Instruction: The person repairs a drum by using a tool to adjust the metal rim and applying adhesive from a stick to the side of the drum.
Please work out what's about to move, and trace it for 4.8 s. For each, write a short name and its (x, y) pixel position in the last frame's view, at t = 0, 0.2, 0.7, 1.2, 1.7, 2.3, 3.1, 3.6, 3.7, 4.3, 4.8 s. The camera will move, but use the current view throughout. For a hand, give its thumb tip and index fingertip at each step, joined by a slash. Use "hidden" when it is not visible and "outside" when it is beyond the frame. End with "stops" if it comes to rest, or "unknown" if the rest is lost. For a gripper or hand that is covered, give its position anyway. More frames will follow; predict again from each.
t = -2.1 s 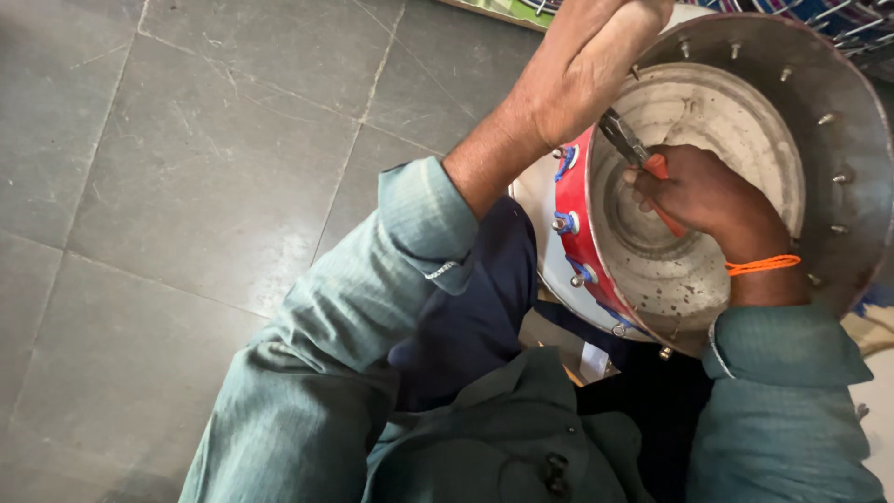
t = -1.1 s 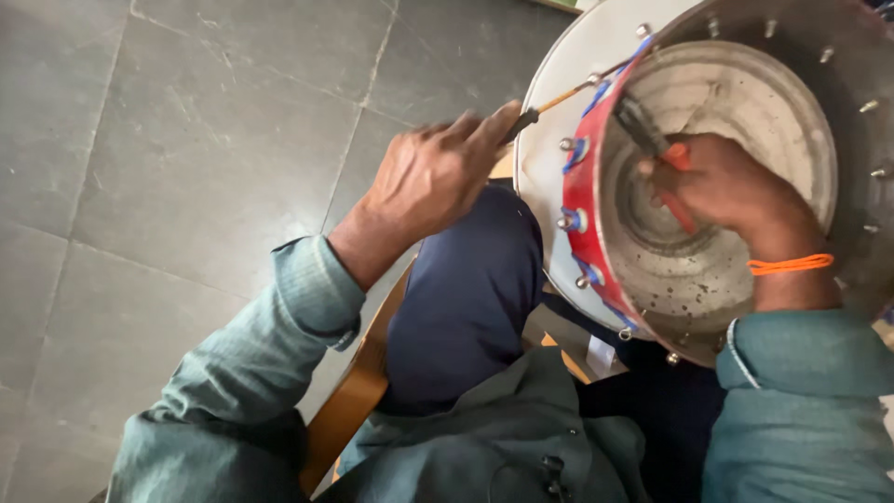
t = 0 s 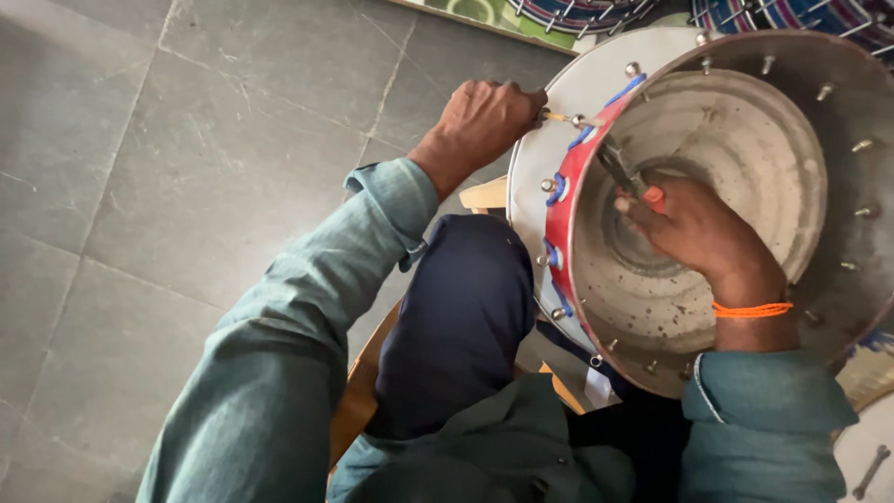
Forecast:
red metal bowl-shaped drum shell: (726, 212) (729, 212) (750, 214) (750, 234) (841, 295) (821, 297) (829, 281) (786, 296) (780, 299) (742, 306) (755, 304)
orange-handled pliers: (640, 189) (636, 197) (648, 182) (642, 196) (714, 268) (673, 283) (715, 318) (752, 332) (756, 332) (639, 364) (613, 332)
black-handled screwdriver: (548, 115) (558, 110) (621, 77) (605, 142) (711, 160) (636, 282) (678, 221) (667, 225) (646, 223) (606, 168) (663, 182)
left hand: (533, 122)/(529, 106) (554, 87)/(571, 80) (708, 3)/outside (612, 157)/(617, 114) (740, 175)/(706, 164) (651, 338)/(648, 289) (672, 278)/(677, 232) (609, 286)/(634, 221) (598, 274)/(611, 219) (600, 142)/(615, 128) (750, 127)/(762, 95)
right hand: (621, 211)/(644, 226) (617, 214)/(631, 212) (629, 198)/(654, 223) (638, 208)/(651, 212) (697, 282)/(720, 311) (659, 290)/(662, 302) (681, 334)/(727, 325) (706, 330)/(731, 315) (702, 335)/(724, 321) (617, 365)/(645, 345) (617, 349)/(637, 333)

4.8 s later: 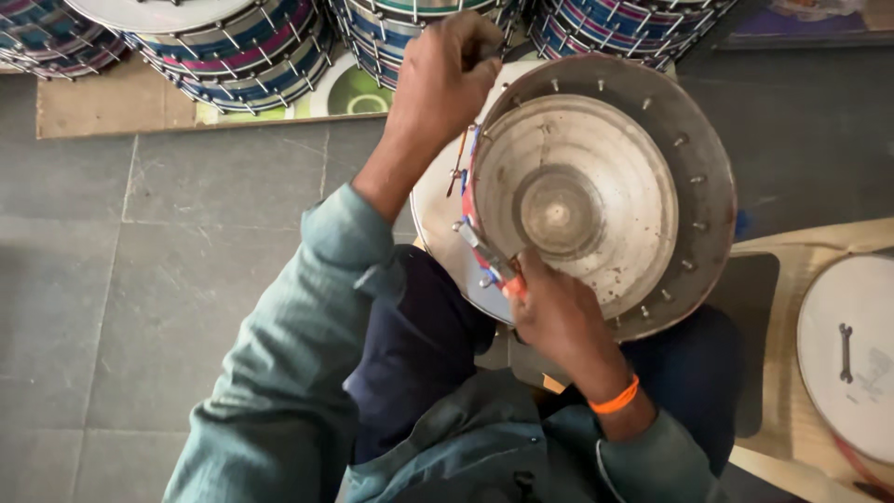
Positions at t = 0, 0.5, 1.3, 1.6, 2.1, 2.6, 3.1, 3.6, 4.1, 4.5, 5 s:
red metal bowl-shaped drum shell: (598, 198) (578, 193) (607, 188) (626, 182) (637, 201) (640, 189) (622, 186) (589, 178) (551, 169) (611, 186) (612, 186)
orange-handled pliers: (504, 275) (482, 282) (491, 267) (507, 249) (553, 320) (556, 299) (526, 295) (560, 270) (599, 241) (633, 215) (633, 215)
black-handled screwdriver: (465, 129) (405, 198) (436, 209) (448, 200) (463, 171) (484, 132) (465, 133) (471, 134) (477, 135) (482, 135) (460, 151)
left hand: (496, 60)/(488, 35) (393, 187)/(393, 183) (423, 264)/(418, 247) (432, 260)/(432, 236) (452, 158)/(461, 148) (518, 97)/(475, 86) (510, 120)/(463, 86) unknown
right hand: (513, 289)/(525, 268) (494, 285)/(498, 277) (504, 276)/(510, 263) (518, 262)/(526, 250) (562, 313)/(566, 293) (563, 304)/(570, 285) (548, 324)/(555, 297) unknown

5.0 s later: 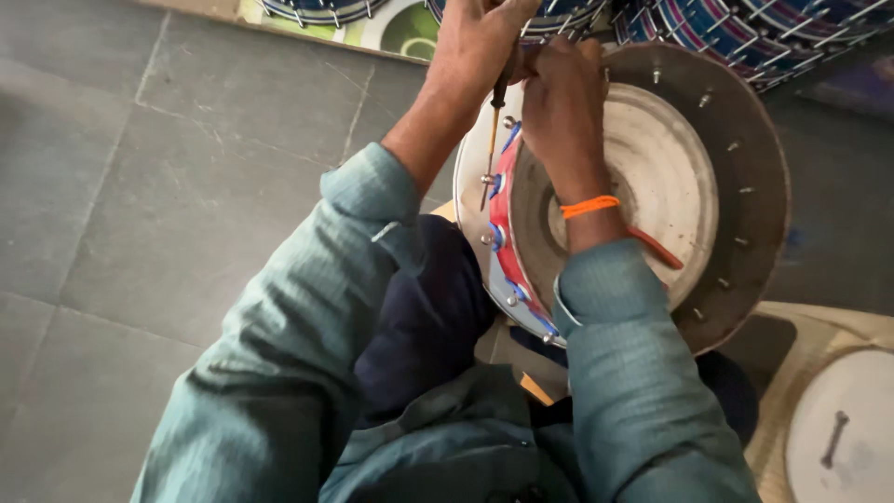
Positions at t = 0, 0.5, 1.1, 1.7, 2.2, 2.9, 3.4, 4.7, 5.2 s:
red metal bowl-shaped drum shell: (643, 198) (673, 204) (667, 196) (683, 195) (685, 192) (710, 199) (723, 202) (709, 225) (700, 225)
black-handled screwdriver: (496, 115) (498, 147) (538, 147) (539, 101) (542, 100) (547, 130) (550, 147) (549, 200) (554, 154)
left hand: (524, 8)/(518, 35) (501, 130)/(494, 139) (553, 161)/(543, 136) (546, 105)/(528, 88) (549, 74)/(546, 48) (624, 116)/(622, 100) (539, 191)/(530, 154) (527, 230)/(536, 206) (536, 123)/(541, 112)
right hand: (545, 78)/(522, 75) (555, 72)/(543, 64) (557, 154)/(551, 115) (580, 279)/(606, 288) (582, 276)/(601, 286) (605, 274)/(621, 292) (616, 265)/(631, 279) (590, 251)/(611, 249) (576, 277)/(586, 271)

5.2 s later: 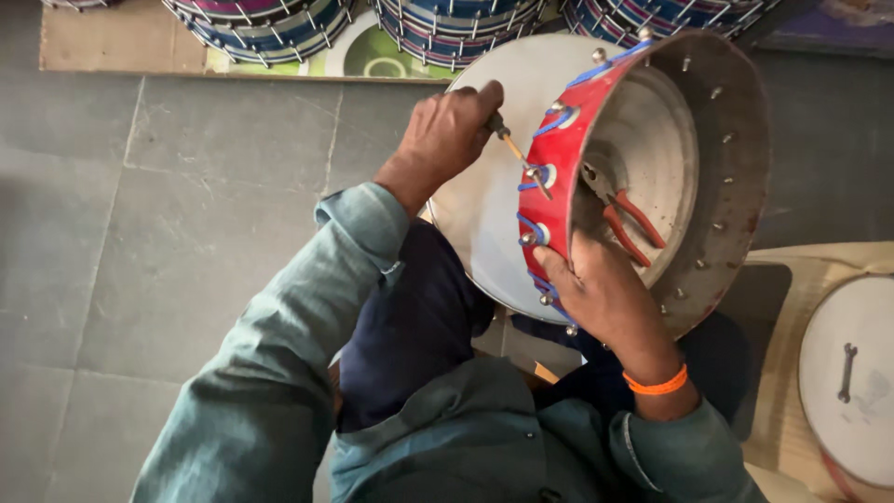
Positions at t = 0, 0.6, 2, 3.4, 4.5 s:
red metal bowl-shaped drum shell: (647, 186) (659, 192) (645, 163) (624, 146) (624, 144)
black-handled screwdriver: (508, 142) (494, 126) hidden hidden (447, 111)
left hand: (485, 115)/(489, 105) (499, 88)/(499, 62) (514, 81)/(541, 47) unknown
right hand: (538, 254)/(551, 248) (517, 251)/(529, 251) (494, 178)/(513, 184) (521, 213)/(541, 160) (552, 258)/(559, 201)

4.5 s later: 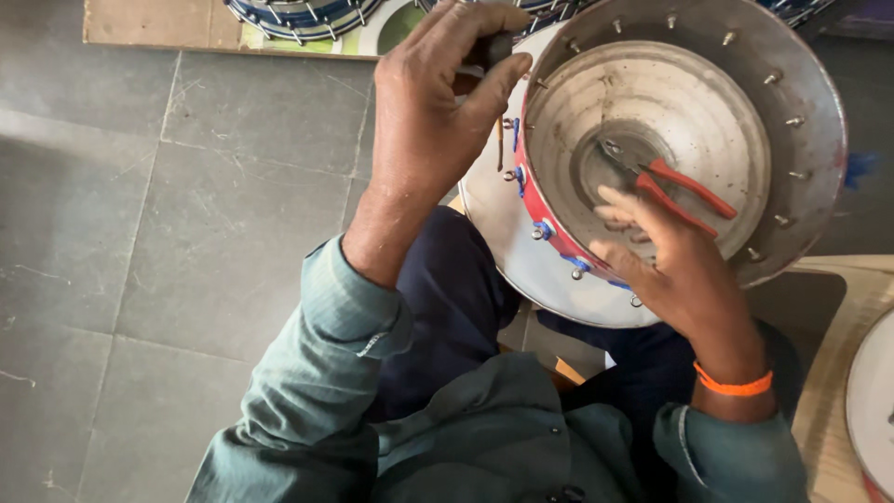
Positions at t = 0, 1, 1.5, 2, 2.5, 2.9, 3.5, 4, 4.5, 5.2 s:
red metal bowl-shaped drum shell: (684, 137) hidden hidden (616, 137) (689, 131) (684, 131) (679, 137) (685, 136) (679, 133) (686, 129)
black-handled screwdriver: (500, 98) hidden hidden hidden (532, 161) (505, 131) (545, 13) (491, 147) (495, 142) (495, 128)
left hand: (522, 60)/(515, 15) (532, 149)/(527, 134) (497, 151)/(505, 139) (529, 166)/(542, 145) (540, 180)/(539, 199) (492, 135)/(503, 122) (542, 58)/outside (483, 178)/(477, 158) (503, 159)/(502, 133) (494, 148)/(503, 134)

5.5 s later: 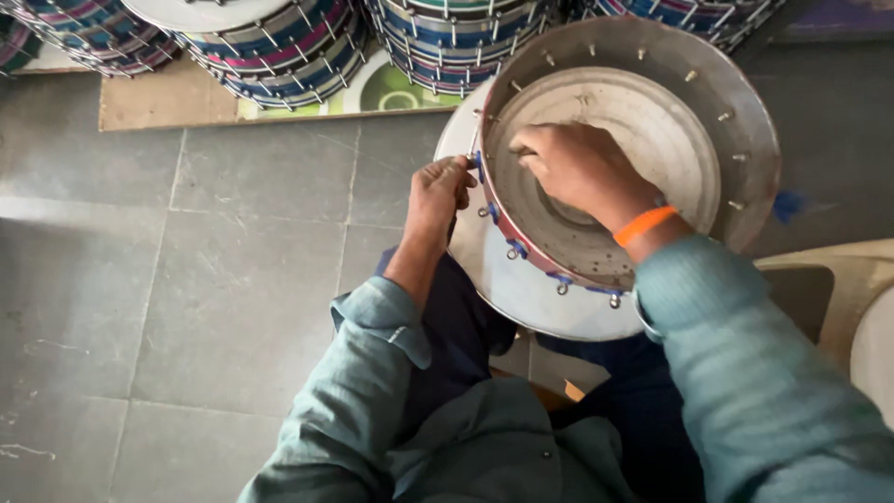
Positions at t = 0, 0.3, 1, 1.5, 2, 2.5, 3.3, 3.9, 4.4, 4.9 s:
red metal bowl-shaped drum shell: (629, 154) (630, 151) (631, 153) (631, 157) (632, 155) (640, 155) (645, 148) (652, 157) (647, 156) (652, 163)
black-handled screwdriver: (471, 162) (466, 175) (470, 160) (469, 184) (471, 180) (467, 163) (474, 173) (495, 112) (491, 135) (471, 177)
left hand: (461, 159)/(477, 168) (469, 166)/(472, 159) (471, 169)/(472, 160) (471, 175)/(474, 154) (471, 218)/(467, 204) (456, 119)/(461, 118) (464, 220)/(455, 194) (496, 56)/(502, 50) (489, 154)/(492, 127) (465, 225)/(463, 213)
right hand: (524, 162)/(517, 150) (498, 158)/(500, 146) (500, 162)/(496, 150) (505, 157)/(500, 149) (492, 162)/(483, 157) (497, 173)/(486, 167) (504, 142)/(503, 138) (528, 158)/(518, 149) (501, 149)/(499, 142) (502, 152)/(500, 142)

